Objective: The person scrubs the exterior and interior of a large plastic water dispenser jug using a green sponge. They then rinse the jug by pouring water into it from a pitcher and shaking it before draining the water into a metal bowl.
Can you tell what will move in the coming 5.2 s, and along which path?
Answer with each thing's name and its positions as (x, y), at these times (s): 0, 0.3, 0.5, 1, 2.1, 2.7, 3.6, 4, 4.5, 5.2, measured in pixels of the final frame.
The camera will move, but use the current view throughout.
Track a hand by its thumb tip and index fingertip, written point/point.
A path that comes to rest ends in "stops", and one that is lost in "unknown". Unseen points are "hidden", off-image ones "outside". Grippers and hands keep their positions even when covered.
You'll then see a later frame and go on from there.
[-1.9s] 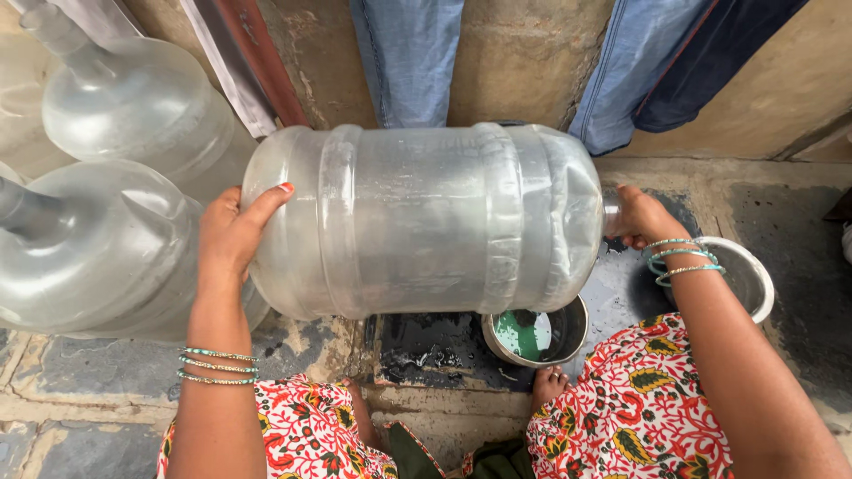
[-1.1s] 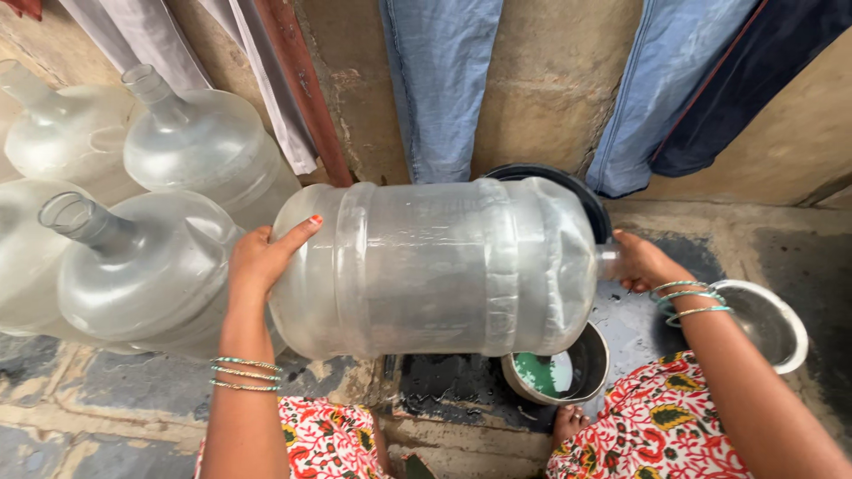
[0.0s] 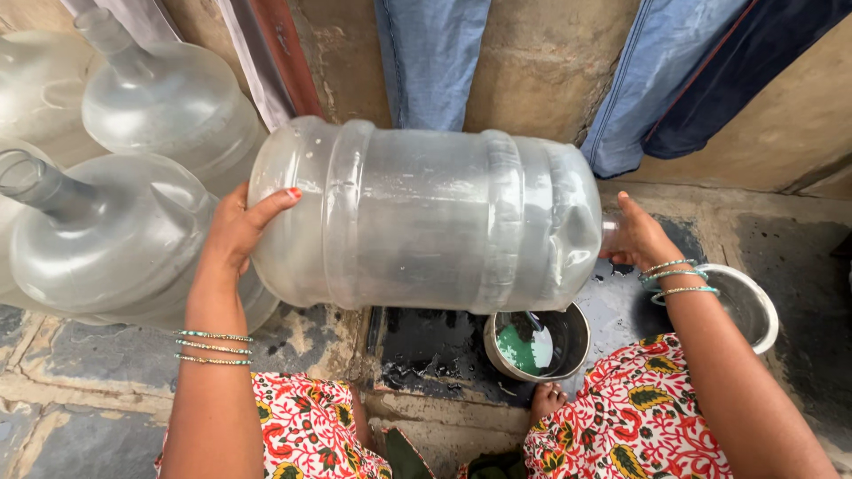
large clear plastic water jug: (425, 217) (427, 225) (430, 226) (430, 229) (429, 240) (433, 237) (444, 235) (443, 235) (447, 236) (459, 231)
left hand: (293, 194)/(283, 181) (294, 196)/(285, 187) (297, 198)/(287, 191) (296, 201)/(286, 195) (309, 200)/(289, 199) (315, 198)/(297, 198) (315, 195)/(311, 198) (314, 198)/(309, 201) stops
right hand: (621, 191)/(597, 224) (619, 200)/(601, 237) (620, 204)/(604, 243) (616, 209)/(604, 246) (608, 210)/(601, 252) (627, 212)/(616, 238) (630, 214)/(623, 244) (632, 219)/(625, 247) (633, 220)/(623, 246) (627, 265)/(632, 260)

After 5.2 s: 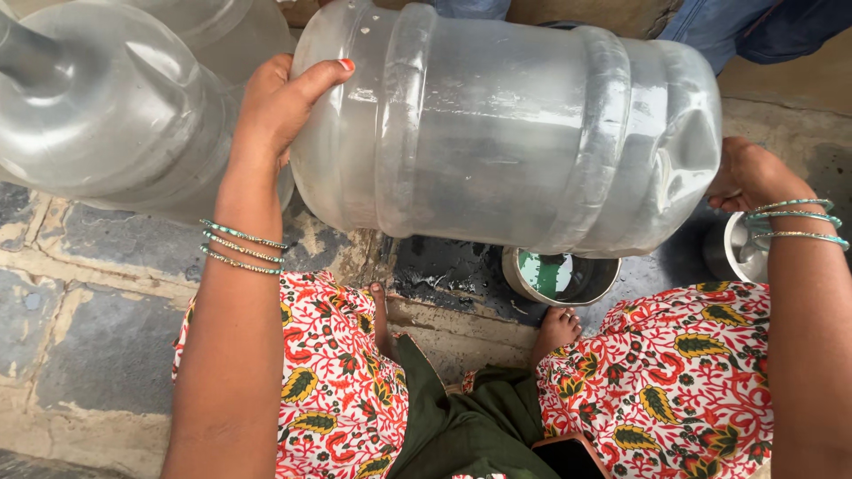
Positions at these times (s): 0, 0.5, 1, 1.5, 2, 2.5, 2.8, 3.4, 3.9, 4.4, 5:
large clear plastic water jug: (503, 130) (490, 126) (484, 85) (521, 10) (497, 113) (492, 96) (495, 115) (485, 115) (485, 106) (495, 102) (490, 121)
left hand: (340, 68)/(330, 72) (340, 60)/(332, 60) (343, 57)/(290, 21) (271, 56)/outside (357, 78)/(327, 50) (341, 74)/(311, 46) (335, 69)/(310, 46) (343, 42)/(314, 27) (318, 56)/(295, 37) (328, 79)/(309, 45) (338, 88)/(316, 63)
right hand: (687, 190)/(695, 185) (714, 160)/(717, 149) (764, 99)/(723, 123) outside/(834, 88) (767, 113)/(730, 135) (763, 109)/(716, 138) (679, 143)/(682, 141) (739, 99)/(697, 155) (761, 85)/(723, 140) (754, 95)/(720, 131) (738, 107)/(709, 151)

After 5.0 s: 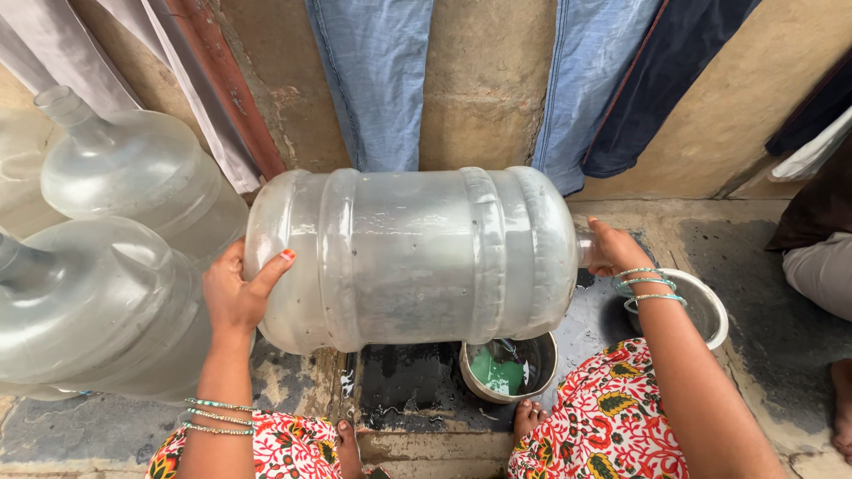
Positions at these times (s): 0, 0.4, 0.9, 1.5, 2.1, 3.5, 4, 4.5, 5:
large clear plastic water jug: (411, 258) (418, 269) (421, 269) (419, 274) (417, 275) stops
left hand: (287, 256)/(270, 241) (301, 259)/(280, 253) (302, 259)/(281, 254) (300, 260)/(282, 258) (296, 261)/(281, 265) stops
right hand: (590, 218)/(588, 250) (594, 233)/(590, 261) (595, 237)/(592, 263) (593, 241)/(592, 267) (592, 242)/(591, 263) (594, 242)/(591, 268) (591, 242)/(592, 264) (593, 251)/(585, 257) (589, 243)/(589, 262)

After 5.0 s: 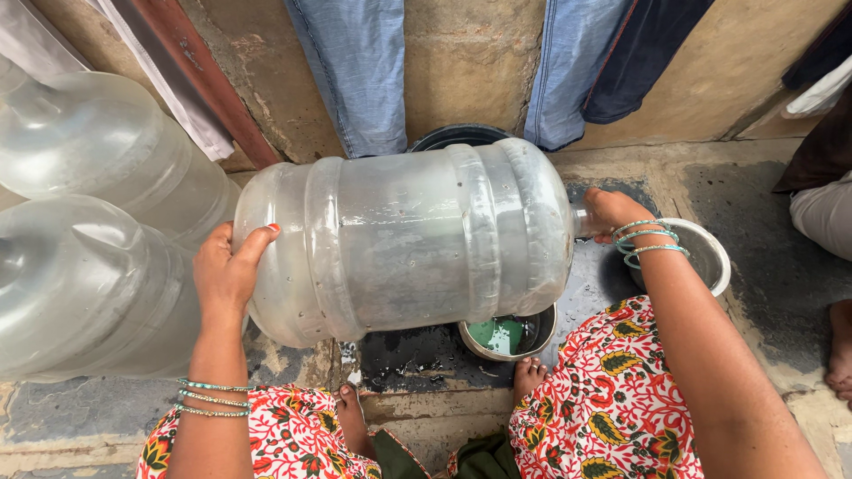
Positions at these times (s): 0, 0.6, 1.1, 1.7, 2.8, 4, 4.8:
large clear plastic water jug: (405, 241) (407, 236) (422, 227) (422, 223) (417, 220) (432, 222) (426, 237)
left hand: (271, 231)/(256, 236) (274, 230)/(260, 231) (291, 228)/(280, 217) (300, 218)/(288, 210) (299, 215)/(278, 216) (285, 201)/(281, 208) (294, 218)/(288, 218)
right hand: (589, 193)/(589, 213) (596, 188)/(594, 210) (611, 185)/(606, 208) (606, 188)/(599, 205) (606, 186)/(600, 215) (607, 192)/(600, 214) (603, 186)/(597, 209)

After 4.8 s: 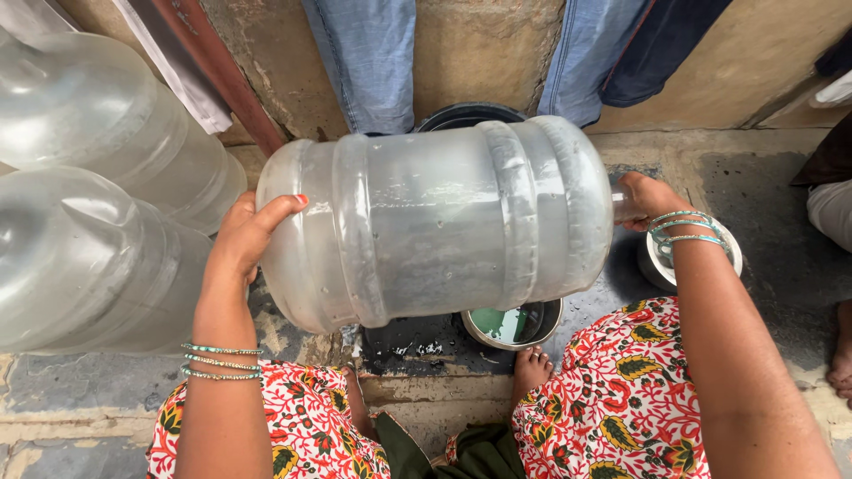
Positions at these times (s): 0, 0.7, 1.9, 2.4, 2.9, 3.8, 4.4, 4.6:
left hand: (297, 199)/(290, 198) (284, 183)/(261, 218) (307, 203)/(261, 227) (272, 183)/(259, 215) (247, 183)/(252, 215) (292, 187)/(279, 182) stops

